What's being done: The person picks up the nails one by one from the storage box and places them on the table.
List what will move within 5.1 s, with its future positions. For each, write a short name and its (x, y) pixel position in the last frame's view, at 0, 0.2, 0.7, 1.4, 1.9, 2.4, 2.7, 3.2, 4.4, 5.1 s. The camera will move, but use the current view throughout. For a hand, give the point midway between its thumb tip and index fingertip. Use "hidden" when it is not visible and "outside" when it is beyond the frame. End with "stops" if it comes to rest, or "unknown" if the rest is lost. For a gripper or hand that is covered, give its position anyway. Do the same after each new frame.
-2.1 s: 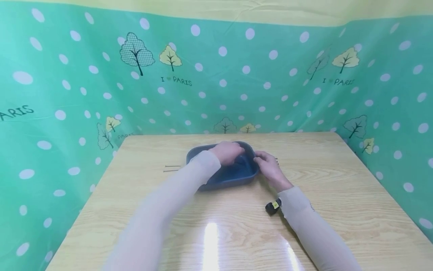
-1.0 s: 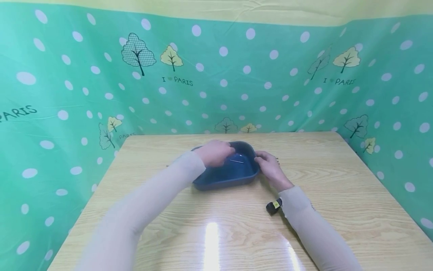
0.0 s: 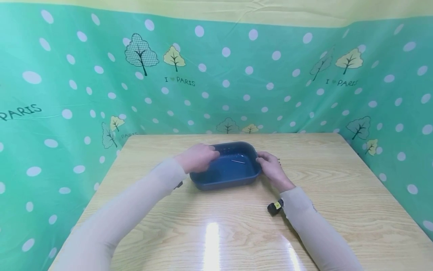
left hand: (208, 161) (205, 162) (196, 164) (183, 166) (179, 168) (177, 174) (177, 174) (177, 174) (175, 171) (179, 162)

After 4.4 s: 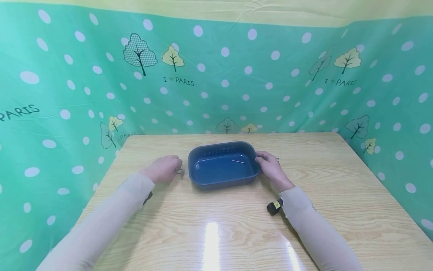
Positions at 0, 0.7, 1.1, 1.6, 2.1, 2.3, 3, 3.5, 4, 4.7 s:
left hand: (175, 171) (179, 162) (185, 159) (200, 156) (216, 155) (218, 154) (225, 154) (234, 159) (238, 162) (242, 163)

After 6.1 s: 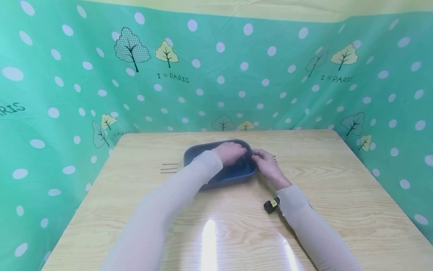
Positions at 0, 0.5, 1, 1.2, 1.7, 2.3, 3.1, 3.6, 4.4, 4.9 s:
left hand: (238, 158) (231, 158) (225, 157) (221, 157) (212, 157) (202, 161) (186, 167) (176, 169) (170, 175) (170, 177)

